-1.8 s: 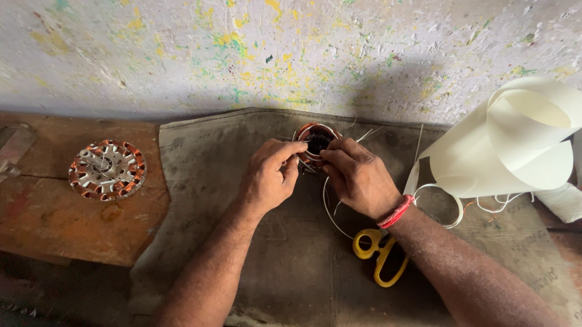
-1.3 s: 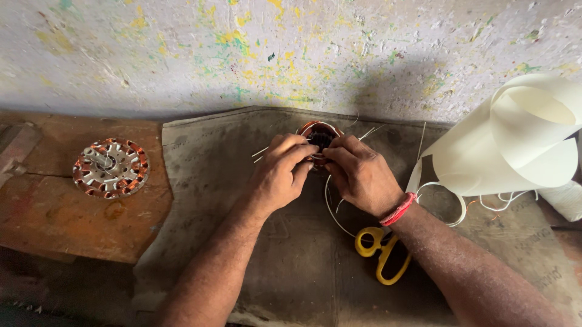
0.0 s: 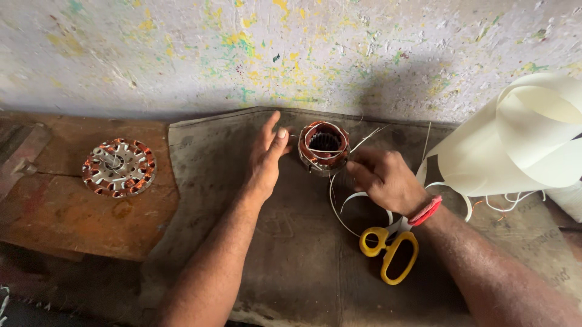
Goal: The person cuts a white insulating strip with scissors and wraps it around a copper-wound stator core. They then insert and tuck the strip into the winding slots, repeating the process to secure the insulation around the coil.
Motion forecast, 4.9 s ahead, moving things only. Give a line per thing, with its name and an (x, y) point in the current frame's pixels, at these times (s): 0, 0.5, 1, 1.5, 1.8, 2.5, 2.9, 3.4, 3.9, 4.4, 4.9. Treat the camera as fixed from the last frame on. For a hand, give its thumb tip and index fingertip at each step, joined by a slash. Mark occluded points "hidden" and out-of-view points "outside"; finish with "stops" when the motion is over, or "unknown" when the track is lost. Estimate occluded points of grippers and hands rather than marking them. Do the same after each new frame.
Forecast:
left hand: (280, 132)/(276, 114) (286, 138)/(285, 111) (278, 134)/(271, 112) (255, 127)/(248, 115) (282, 141)/(278, 131) (289, 133)/(285, 132) (295, 138)/(291, 135) (243, 127)/(244, 128) (263, 158)/(257, 149) (258, 155)/(256, 152) (249, 139)/(243, 140)
right hand: (351, 166)/(353, 171) (355, 155)/(347, 161) (370, 140)/(358, 131) (363, 156)/(361, 147) (327, 181)/(322, 169) (341, 143)/(352, 131) (314, 148)/(321, 143) (335, 162)/(335, 154) (344, 155)/(344, 153) (361, 146)/(367, 149) (379, 126)/(385, 124)

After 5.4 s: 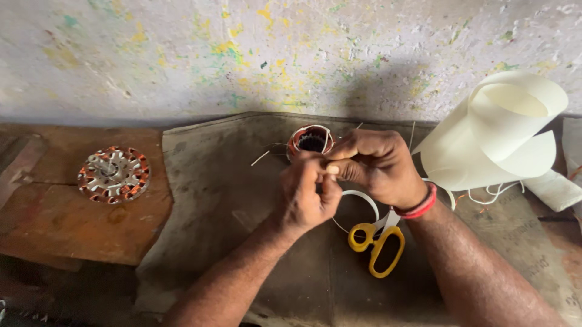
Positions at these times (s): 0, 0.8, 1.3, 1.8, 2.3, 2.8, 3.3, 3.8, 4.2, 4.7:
short white insulating sleeve: hidden (326, 154) (328, 153) (338, 157) (331, 156) (334, 153) (329, 150) stops
left hand: (336, 171)/(327, 166) (319, 160)/(316, 150) (320, 157)/(320, 151) (323, 154)/(318, 151) (324, 154)/(322, 145) (325, 151)/(325, 145) (322, 156)/(321, 151) stops
right hand: (332, 171)/(330, 161) (355, 135)/(359, 130) (350, 136)/(357, 132) (351, 137)/(358, 134) (352, 137)/(355, 133) (352, 128)/(351, 128) (349, 134)/(347, 133) (346, 134)/(343, 135) stops

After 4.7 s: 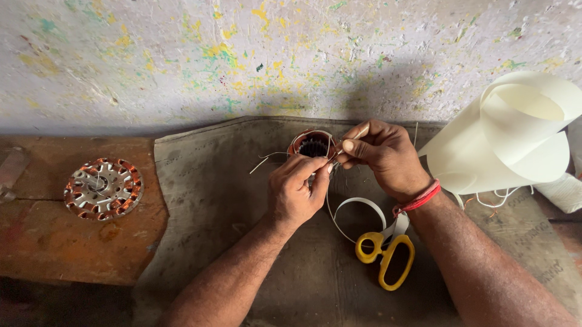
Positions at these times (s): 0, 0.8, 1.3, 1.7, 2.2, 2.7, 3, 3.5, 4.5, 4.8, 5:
short white insulating sleeve: (332, 159) (332, 161) (329, 161) (338, 159) (342, 152) (336, 152) hidden hidden hidden (329, 156) (323, 159)
left hand: (326, 165)/(324, 160) (328, 164)/(327, 156) (318, 163)/(314, 154) (321, 164)/(318, 158) (318, 169)/(312, 156) (317, 163)/(315, 156) (318, 163)/(315, 158) (324, 161)/(321, 157) (318, 166)/(314, 156) stops
right hand: (349, 141)/(347, 142) (338, 158)/(340, 155) (341, 157)/(338, 149) (329, 168)/(328, 159) (334, 159)/(333, 153) (330, 162)/(330, 158) (330, 161)/(328, 157) (335, 161)/(333, 153) (324, 166)/(325, 161) (322, 169)/(323, 158) (330, 163)/(328, 153)

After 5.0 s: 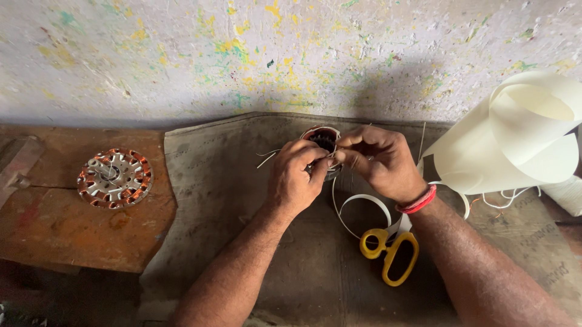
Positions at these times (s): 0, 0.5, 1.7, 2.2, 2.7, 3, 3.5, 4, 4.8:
short white insulating sleeve: (332, 154) hidden (342, 157) stops
left hand: (326, 159)/(324, 153) (351, 186)/(342, 169) (339, 154)/(338, 148) (334, 153)/(334, 146) (342, 158)/(340, 151) (345, 158)/(341, 153) (343, 158)/(340, 156) stops
right hand: (340, 158)/(338, 148) (345, 148)/(345, 147) (356, 148)/(358, 146) (353, 163)/(351, 147) (364, 161)/(355, 155) (364, 160)/(360, 153) (364, 163)/(370, 157) (364, 161)/(370, 157) (380, 150)/(374, 127)

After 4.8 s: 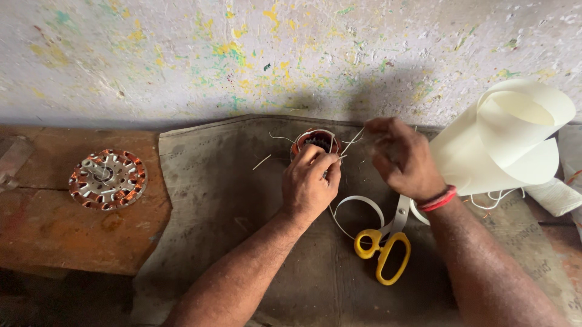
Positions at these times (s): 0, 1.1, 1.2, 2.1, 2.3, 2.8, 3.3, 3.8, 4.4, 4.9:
left hand: (338, 162)/(335, 158) (337, 160)/(334, 158) (338, 161)/(335, 158) (347, 164)/(345, 145) (344, 162)/(346, 141) (338, 159)/(351, 134) (344, 157)/(346, 154) stops
right hand: (375, 152)/(370, 130) (367, 149)/(361, 137) (372, 154)/(360, 133) (384, 137)/(381, 124) (368, 162)/(355, 141) (355, 170)/(351, 151) (355, 152)/(354, 167) (370, 161)/(371, 165) (385, 170)/(377, 166) (357, 164)/(355, 155)

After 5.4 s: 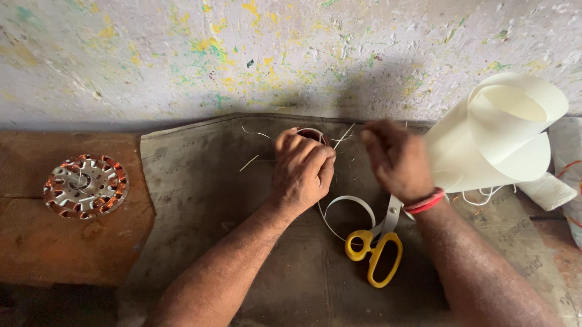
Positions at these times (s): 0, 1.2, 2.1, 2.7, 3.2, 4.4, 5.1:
right hand: (364, 138)/(364, 137) (344, 160)/(347, 153) (345, 147)/(342, 163) (346, 161)/(349, 155) (373, 142)/(369, 120) (344, 161)/(348, 153) (352, 161)/(344, 142)

